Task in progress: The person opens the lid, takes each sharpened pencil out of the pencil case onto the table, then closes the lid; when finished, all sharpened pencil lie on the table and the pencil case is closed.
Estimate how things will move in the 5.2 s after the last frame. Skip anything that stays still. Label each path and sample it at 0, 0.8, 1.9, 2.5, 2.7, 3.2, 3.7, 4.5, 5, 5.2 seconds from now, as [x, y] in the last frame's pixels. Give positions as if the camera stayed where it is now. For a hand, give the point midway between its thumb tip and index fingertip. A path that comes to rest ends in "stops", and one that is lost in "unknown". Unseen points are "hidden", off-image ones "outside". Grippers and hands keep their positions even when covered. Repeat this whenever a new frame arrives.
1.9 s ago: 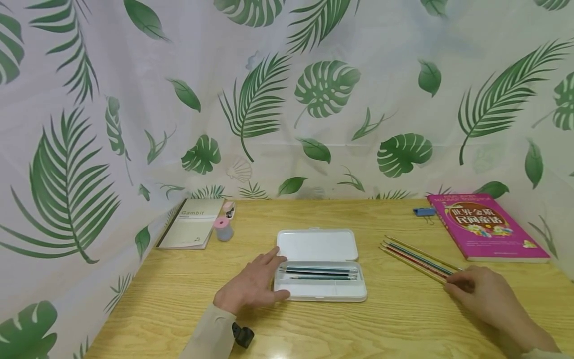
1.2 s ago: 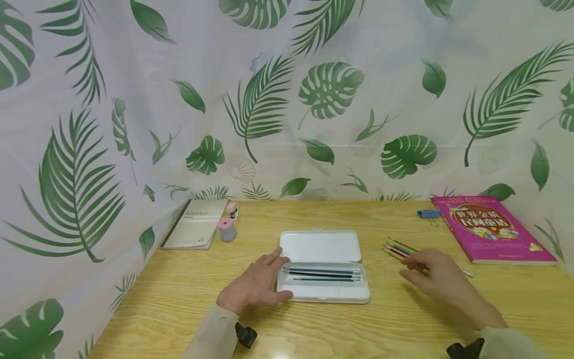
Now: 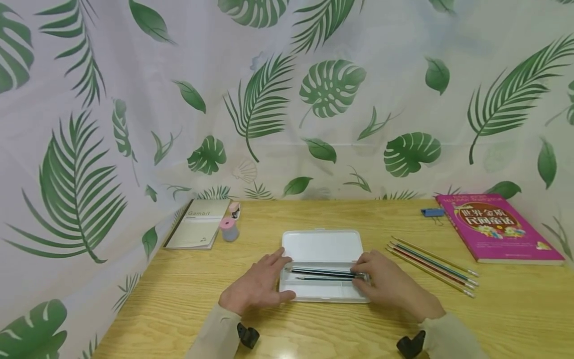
teal pencil: [328, 279] [328, 274] [328, 272] [350, 266] [367, 266] [425, 272] [431, 277] stops
right hand: [355, 269] [356, 273] [359, 269] [379, 267] [394, 267] [445, 276] [455, 284] [453, 285] [445, 279] [434, 271]

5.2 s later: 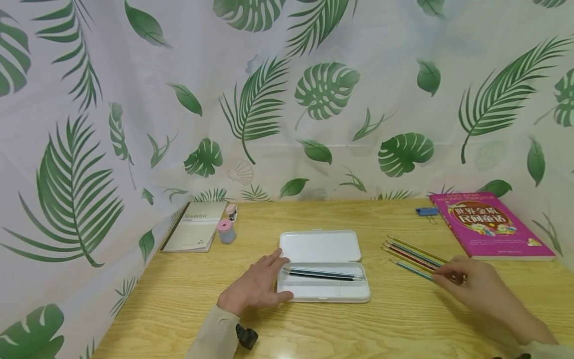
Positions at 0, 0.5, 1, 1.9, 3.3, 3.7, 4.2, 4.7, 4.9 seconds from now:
teal pencil: [323, 273] [323, 273] [323, 273] [323, 272] [326, 273] [326, 272] [327, 268] [360, 260] [380, 261]
right hand: [429, 269] [390, 256] [355, 261] [352, 270] [356, 271] [357, 270] [359, 264] [395, 263] [415, 267]

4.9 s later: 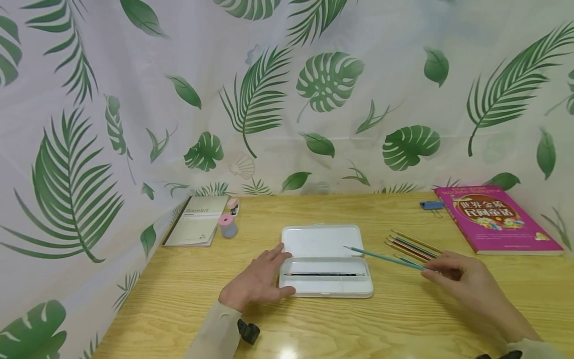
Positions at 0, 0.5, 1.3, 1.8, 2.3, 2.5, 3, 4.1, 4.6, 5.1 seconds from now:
teal pencil: [386, 258] [420, 268] [422, 274] [422, 275] [426, 279] stops
right hand: [420, 262] [452, 273] [451, 284] [451, 284] [441, 273] [431, 268] [390, 256] [354, 265] [356, 269] [357, 270]

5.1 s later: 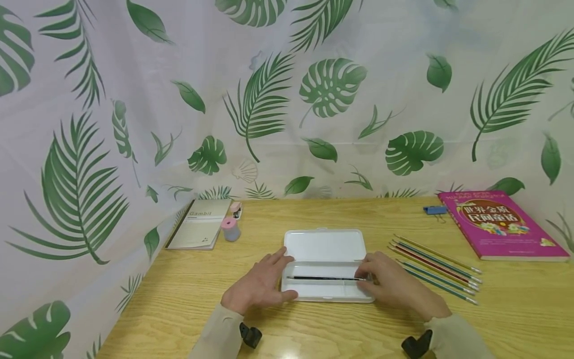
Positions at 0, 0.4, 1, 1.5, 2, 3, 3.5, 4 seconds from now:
dark blue patterned pencil: [326, 278] [327, 278] [327, 277] [328, 277] [331, 274] [392, 274] [426, 282] [425, 284]
right hand: [360, 274] [360, 273] [360, 272] [362, 270] [363, 267] [428, 274] [455, 287] [455, 294]

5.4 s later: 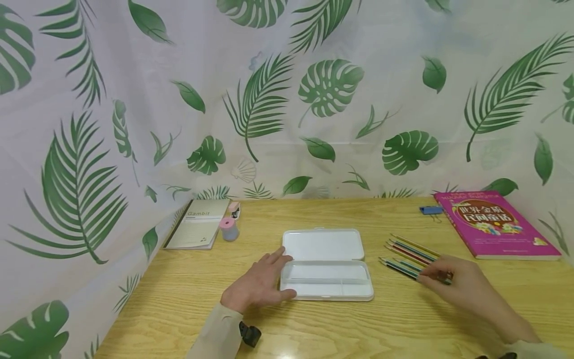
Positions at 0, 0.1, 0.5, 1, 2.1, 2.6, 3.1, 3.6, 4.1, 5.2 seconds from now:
black pencil: hidden hidden hidden hidden hidden hidden [327, 278] [325, 276] [330, 274] [354, 268]
right hand: [416, 270] [409, 267] [381, 261] [355, 269] [356, 274] [355, 274] [355, 273] [356, 272] [359, 272] [384, 269]

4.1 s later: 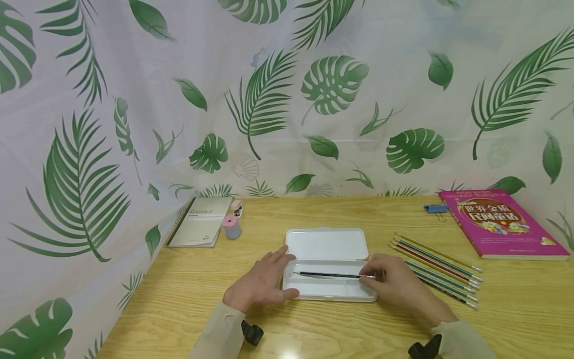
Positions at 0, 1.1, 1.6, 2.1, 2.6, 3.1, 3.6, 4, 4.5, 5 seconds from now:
black pencil: [334, 275] [358, 270] [402, 274] [425, 282] [424, 285] [424, 286] [413, 280] stops
right hand: [362, 271] [387, 269] [433, 278] [453, 289] [454, 297] [454, 296] [449, 288] [417, 264] [376, 238] [362, 227]

